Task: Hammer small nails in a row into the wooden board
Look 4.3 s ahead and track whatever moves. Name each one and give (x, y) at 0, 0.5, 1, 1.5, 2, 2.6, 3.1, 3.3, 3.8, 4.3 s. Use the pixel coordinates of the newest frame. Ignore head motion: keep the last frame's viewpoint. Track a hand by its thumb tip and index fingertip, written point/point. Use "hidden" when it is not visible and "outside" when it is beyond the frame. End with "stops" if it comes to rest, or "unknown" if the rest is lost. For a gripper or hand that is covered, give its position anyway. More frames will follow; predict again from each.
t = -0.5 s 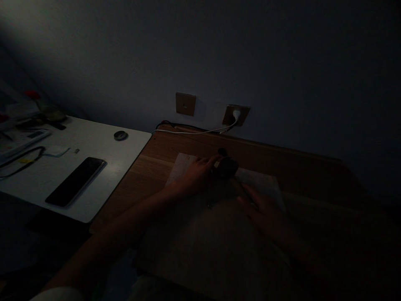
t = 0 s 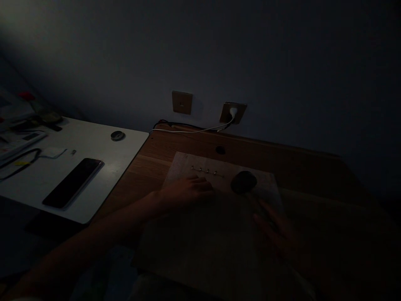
rubber mallet with white grip: (259, 209) (259, 209) (260, 210) (259, 210) (259, 210) (259, 203) (255, 194) (253, 194) (255, 198) (264, 206)
left hand: (208, 200)/(213, 200) (212, 203)/(214, 202) (217, 195)/(218, 194) (224, 173)/(229, 170) (223, 176)/(225, 176) (221, 175)/(230, 164) (222, 176)/(227, 165) (222, 175)/(228, 162) (220, 176)/(227, 162) (218, 211)/(224, 209)
right hand: (254, 210)/(250, 200) (255, 210)/(249, 201) (254, 210)/(250, 200) (254, 210)/(251, 200) (254, 211)/(250, 200) (253, 204)/(248, 194) (247, 194)/(243, 183) (246, 195)/(241, 184) (247, 198)/(245, 188) unknown

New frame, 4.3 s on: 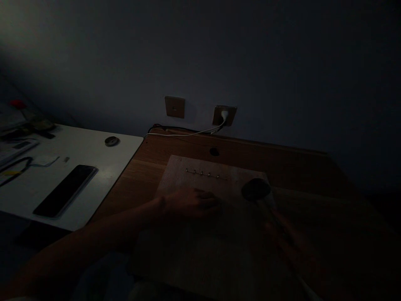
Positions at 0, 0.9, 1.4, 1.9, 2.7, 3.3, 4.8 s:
rubber mallet with white grip: (256, 205) (272, 219) (272, 220) (272, 219) (262, 202) (270, 214) (279, 217)
left hand: (212, 212)/(218, 210) (221, 211)/(218, 212) (221, 212)/(221, 211) (225, 177)/(229, 177) (225, 178)/(231, 167) (225, 200)/(229, 196) (235, 179)/(239, 180)

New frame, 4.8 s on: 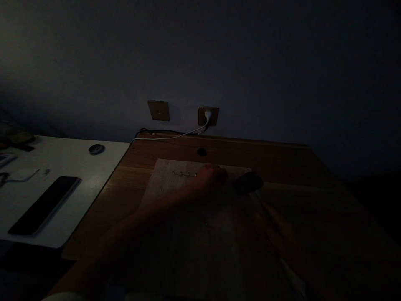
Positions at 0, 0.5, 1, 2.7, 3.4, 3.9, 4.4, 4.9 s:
rubber mallet with white grip: (263, 212) (257, 198) (257, 198) (267, 224) (270, 226) (270, 224) (269, 205) (264, 203)
left hand: (221, 178)/(226, 179) (220, 179)/(227, 177) (220, 180)/(227, 172) (216, 218)/(223, 218) (232, 187)/(236, 185) (233, 180)/(238, 180) (232, 181)/(239, 173) (232, 181)/(239, 171)
right hand: (256, 210)/(253, 200) (248, 196)/(246, 186) (248, 197)/(248, 189) (261, 228)/(260, 214) (265, 230)/(262, 218) (265, 228)/(262, 216) (260, 203)/(257, 193) (257, 202)/(253, 192)

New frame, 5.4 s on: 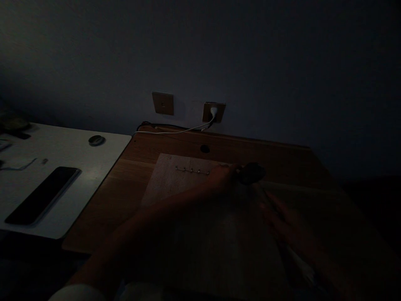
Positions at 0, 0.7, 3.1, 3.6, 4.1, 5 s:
rubber mallet with white grip: (266, 201) (270, 229) (233, 219) stops
wooden board: (195, 217) (195, 217) (328, 232) (323, 232) (247, 225) (204, 219)
left hand: (235, 179)/(241, 169) (242, 182)/(249, 170) (275, 296)/(287, 265) (294, 298)/(292, 265) (189, 259)/(200, 249) (169, 179)/(174, 173)
right hand: (260, 200)/(257, 191) (266, 224)/(269, 204) unknown

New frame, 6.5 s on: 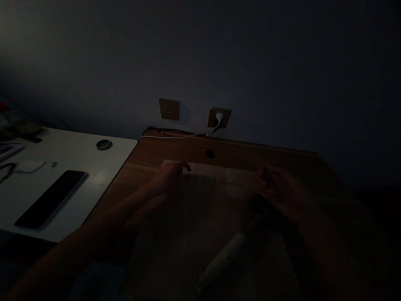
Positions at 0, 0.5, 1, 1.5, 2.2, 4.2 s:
left hand: (189, 175)/(189, 171) (190, 175)/(188, 175) (187, 165)/(185, 170) (194, 177)/(196, 174) (199, 172)/(193, 178) (210, 175)/(217, 184)
right hand: (263, 167)/(260, 177) (232, 181)/(236, 185) (247, 165)/(247, 175) (222, 178)/(226, 182) (224, 178)/(223, 180) (207, 176)/(200, 176)

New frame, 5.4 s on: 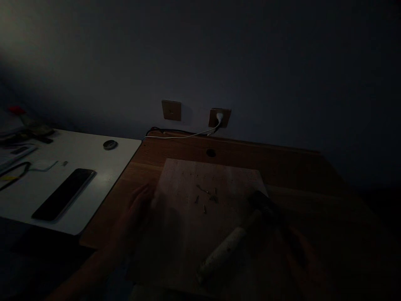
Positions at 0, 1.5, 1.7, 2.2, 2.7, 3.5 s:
rubber mallet with white grip: (244, 227) (244, 227) (244, 227) (244, 227) (244, 227) (279, 245)
wooden board: (209, 222) (154, 202) (159, 204) (209, 221) (214, 228) (213, 229)
left hand: (153, 209)/(156, 194) (113, 184)/(110, 178) (124, 190)/(121, 180) (159, 230)/(165, 211) (169, 208)/(174, 200) (187, 210)/(192, 206)
right hand: (283, 234)/(281, 227) (200, 217)/(198, 215) (206, 215)/(205, 215) (287, 229)/(287, 230) (301, 241)/(306, 244) (286, 247)/(273, 239)

